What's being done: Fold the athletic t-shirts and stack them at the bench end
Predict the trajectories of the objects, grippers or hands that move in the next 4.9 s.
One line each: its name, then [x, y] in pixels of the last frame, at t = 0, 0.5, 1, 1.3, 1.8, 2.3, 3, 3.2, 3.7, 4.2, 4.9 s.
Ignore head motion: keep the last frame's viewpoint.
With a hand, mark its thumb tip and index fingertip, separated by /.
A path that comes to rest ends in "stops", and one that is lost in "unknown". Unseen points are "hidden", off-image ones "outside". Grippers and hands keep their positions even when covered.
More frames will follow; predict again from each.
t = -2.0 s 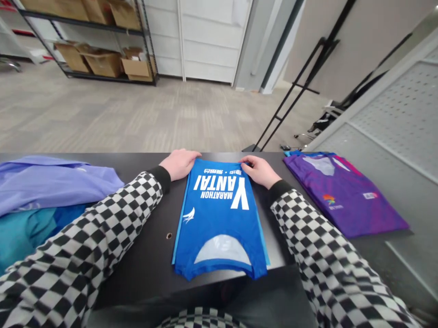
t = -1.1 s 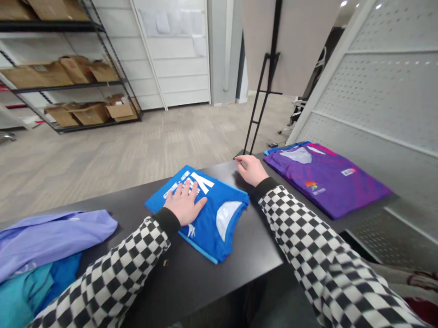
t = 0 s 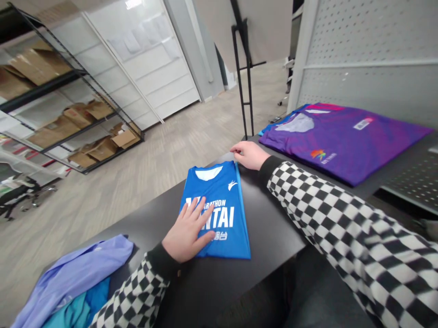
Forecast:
blue Yantai Marathon t-shirt: [216, 210] [174, 221] [146, 262] [137, 276] [213, 290] [292, 258] [316, 88] [332, 137] [335, 141] [340, 136] [334, 172]
left hand: [212, 232]/[212, 206] [220, 220]/[209, 197] [208, 240]/[197, 209] [207, 261]/[203, 223] unknown
right hand: [236, 154]/[229, 154] [215, 206]/[208, 189] [231, 236]/[222, 203] [254, 248]/[236, 211] [307, 285]/[284, 279] [328, 72]/[312, 78] [408, 47]/[394, 57] [416, 129]/[399, 134] [427, 148]/[410, 148] [338, 161]/[330, 141] [223, 197]/[213, 190]

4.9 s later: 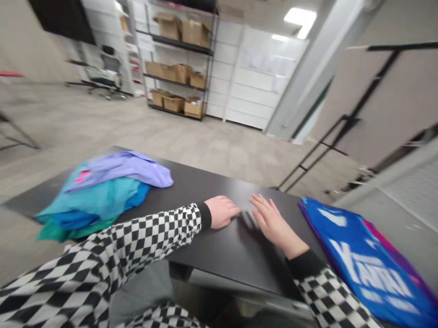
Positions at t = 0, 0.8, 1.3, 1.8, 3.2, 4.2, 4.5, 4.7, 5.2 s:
lavender t-shirt: [127, 169] [176, 170] [202, 171] [221, 201] [246, 201] [225, 204] [235, 199] [238, 201] [240, 204]
bunch of turquoise, green and blue t-shirts: [92, 206] [92, 206] [92, 206] [140, 204] [114, 190] stops
right hand: [253, 211]/[246, 201] [264, 195]/[260, 192] [262, 197]/[258, 194] [236, 207]/[236, 190] [253, 201]/[254, 198] [249, 214]/[250, 210] [280, 197]/[277, 196] [279, 196]/[277, 195] [240, 233]/[237, 219]

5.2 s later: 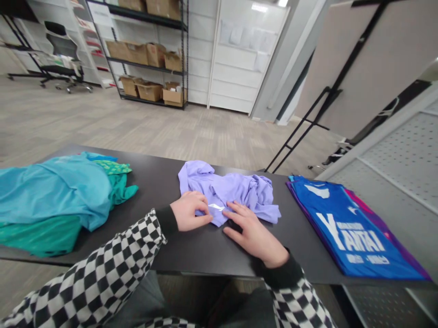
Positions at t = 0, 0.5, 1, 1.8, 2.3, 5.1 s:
lavender t-shirt: [226, 193] [213, 196] [232, 254] [223, 229] [208, 230] hidden
bunch of turquoise, green and blue t-shirts: [58, 199] [58, 199] [58, 199] [58, 199] [58, 199] [55, 166]
left hand: [211, 214]/[207, 217] [180, 182]/[178, 184] [208, 238]/[221, 244] [191, 212]/[199, 206] [183, 195]/[186, 179] [68, 175]/[49, 161]
right hand: [228, 224]/[224, 210] [244, 244]/[243, 239] [251, 216]/[239, 207] [253, 214]/[259, 198] [254, 214]/[259, 204] unknown

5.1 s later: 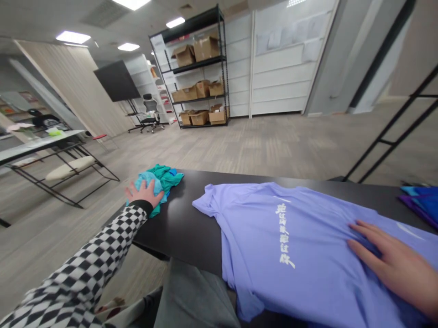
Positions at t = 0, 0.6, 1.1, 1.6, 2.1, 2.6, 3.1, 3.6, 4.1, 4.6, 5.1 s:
lavender t-shirt: hidden [280, 248] [281, 248] [281, 249] [283, 252] [282, 253] [288, 243] [287, 241] stops
left hand: [162, 190]/[153, 181] [213, 205]/[214, 194] [232, 201]/[231, 194] [270, 203]/[265, 185] [274, 201]/[266, 183] [270, 200]/[261, 183] [237, 257]/[244, 253] [229, 264]/[225, 270] [202, 261]/[196, 273] [197, 259]/[195, 269] [203, 254]/[208, 245]

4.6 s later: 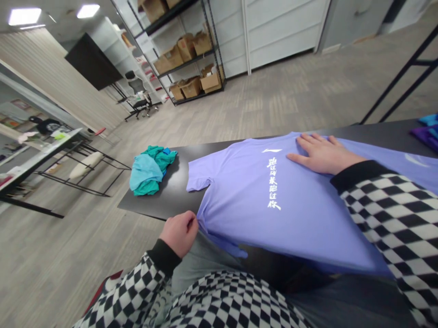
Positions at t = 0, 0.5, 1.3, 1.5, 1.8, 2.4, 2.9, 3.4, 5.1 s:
lavender t-shirt: [279, 196] [279, 196] [276, 196] [276, 196] [277, 196] [277, 200] [274, 202] [279, 191] [289, 190]
left hand: [195, 220]/[194, 228] [199, 216]/[204, 208] [208, 235]/[216, 209] [211, 226]/[220, 207] [211, 171]/[211, 163] [209, 170]/[205, 160] [195, 176]/[196, 167] [191, 207]/[192, 191] [226, 248]/[222, 228]
right hand: [288, 155]/[294, 139] [288, 155]/[294, 139] [289, 152]/[292, 136] [288, 150]/[292, 136] [336, 138]/[334, 123] [379, 158]/[380, 145] [403, 151]/[396, 142] [395, 179]/[381, 170] unknown

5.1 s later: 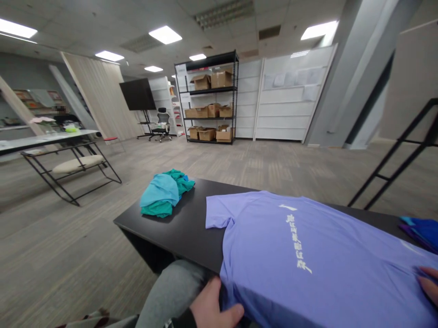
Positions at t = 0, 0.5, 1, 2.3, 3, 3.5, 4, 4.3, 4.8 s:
lavender t-shirt: [301, 255] [302, 260] [300, 264] [301, 263] [277, 268] [279, 263] [271, 273] [259, 270] [259, 275]
left hand: [239, 314]/[231, 284] [225, 290]/[223, 301] [233, 272]/[231, 279] [221, 217]/[220, 205] [222, 217]/[221, 205] [219, 210]/[219, 203] [261, 215]/[251, 216] [259, 219]/[253, 219] [257, 217]/[251, 219]

